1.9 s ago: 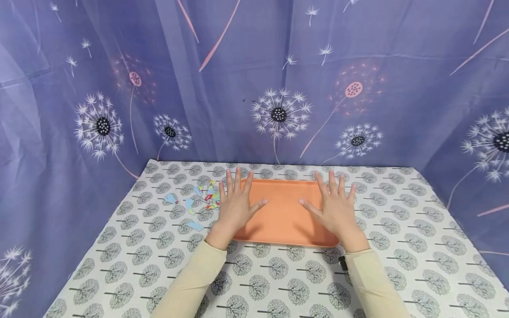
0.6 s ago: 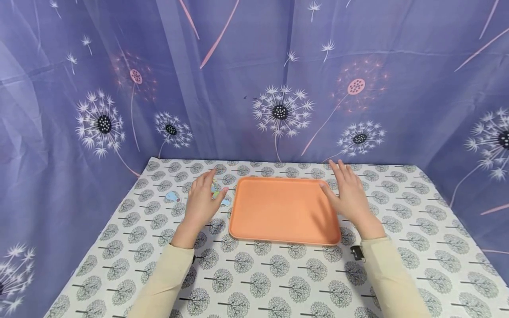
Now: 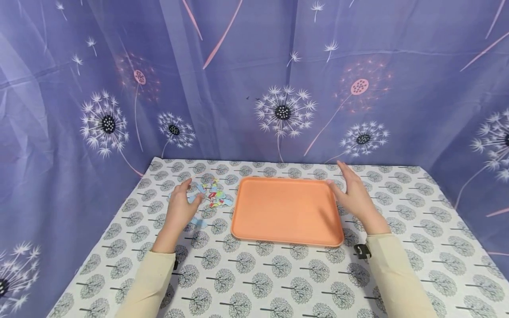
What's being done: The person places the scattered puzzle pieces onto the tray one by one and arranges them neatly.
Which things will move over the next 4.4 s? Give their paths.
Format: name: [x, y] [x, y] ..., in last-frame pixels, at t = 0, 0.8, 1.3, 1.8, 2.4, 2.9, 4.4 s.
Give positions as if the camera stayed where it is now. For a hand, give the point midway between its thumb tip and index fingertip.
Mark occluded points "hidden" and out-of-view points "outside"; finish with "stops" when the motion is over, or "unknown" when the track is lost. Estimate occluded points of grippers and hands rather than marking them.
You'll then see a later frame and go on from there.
light blue puzzle piece with pink tip: [175, 196] [175, 196] [175, 196] [175, 196] [178, 195] [178, 193] [239, 171]
left hand: [198, 186] [172, 195] [169, 199] [171, 200] [177, 198] [178, 195] [241, 170]
right hand: [335, 169] [341, 175] [340, 183] [338, 191] [337, 199] stops

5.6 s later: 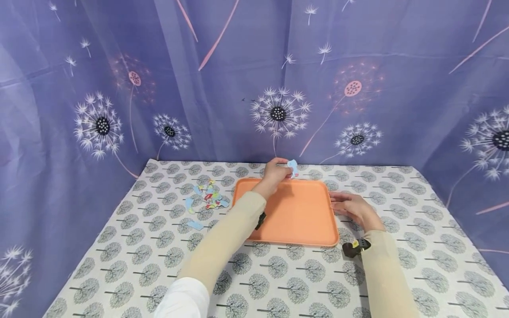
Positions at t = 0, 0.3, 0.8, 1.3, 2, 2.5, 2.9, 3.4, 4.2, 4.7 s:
light blue puzzle piece with pink tip: [293, 168] [304, 170] [314, 181] [317, 190] stops
left hand: [294, 166] [305, 170] [314, 181] [319, 188] [319, 191] [319, 190] [316, 188] [307, 181] [260, 171] [215, 172]

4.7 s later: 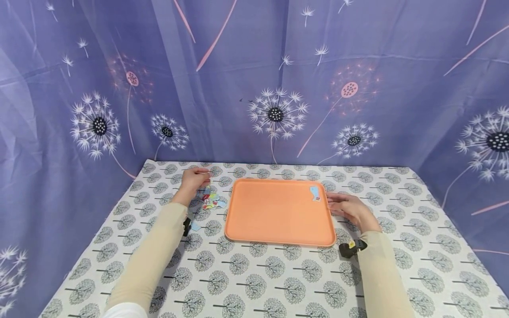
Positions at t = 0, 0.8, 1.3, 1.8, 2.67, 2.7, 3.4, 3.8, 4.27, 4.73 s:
light blue puzzle piece with yellow tab: [196, 190] [196, 190] [196, 188] [197, 186] [213, 180] [216, 179] [257, 175] [270, 175] [288, 178] [300, 185]
left hand: [212, 173] [195, 189] [197, 190] [199, 188] [215, 178] [216, 178] [257, 174] [271, 173] [289, 176] [300, 183]

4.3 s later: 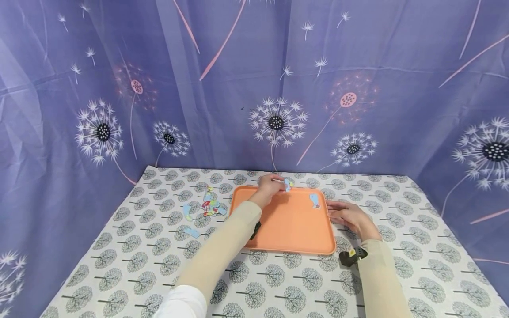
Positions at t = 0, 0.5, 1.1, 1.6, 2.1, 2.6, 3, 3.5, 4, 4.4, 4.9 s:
light blue puzzle piece with yellow tab: [288, 185] [300, 191] [301, 198] stops
left hand: [289, 183] [300, 190] [301, 196] [303, 197] [302, 196] [293, 191] [277, 181] [246, 173] [214, 180] [208, 186] [210, 193]

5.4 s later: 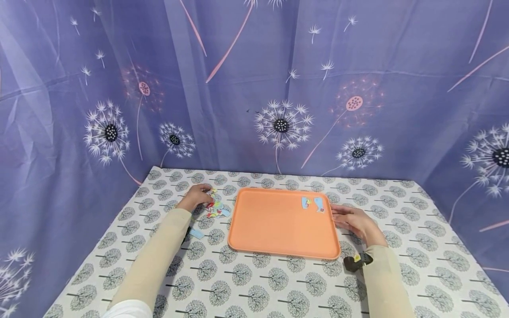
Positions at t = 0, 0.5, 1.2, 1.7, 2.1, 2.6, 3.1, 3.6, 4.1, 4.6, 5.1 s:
light blue puzzle piece with multicolored top: [214, 194] [214, 193] [215, 188] [225, 185] [241, 183] [264, 183] [281, 189] [290, 194] [293, 199] [294, 203] [294, 203]
left hand: [216, 194] [215, 193] [215, 183] [225, 182] [241, 180] [264, 182] [282, 186] [291, 192] [294, 197] stops

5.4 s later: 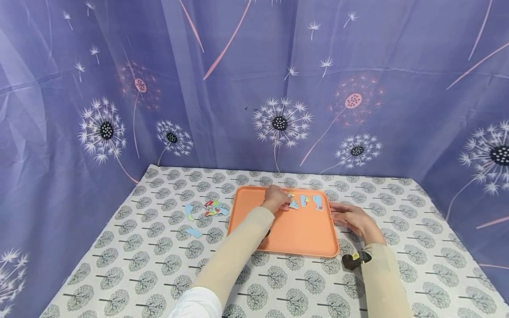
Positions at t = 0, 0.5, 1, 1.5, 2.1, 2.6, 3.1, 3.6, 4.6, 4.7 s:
curved light blue puzzle piece: [188, 211] [188, 211] [188, 211] [188, 211] [188, 211] [188, 211] [188, 211] [188, 210] [196, 205] [199, 203]
left hand: [292, 199] [290, 198] [285, 191] [267, 188] [227, 191] [205, 196] [191, 207] [191, 210] [197, 202] [200, 199]

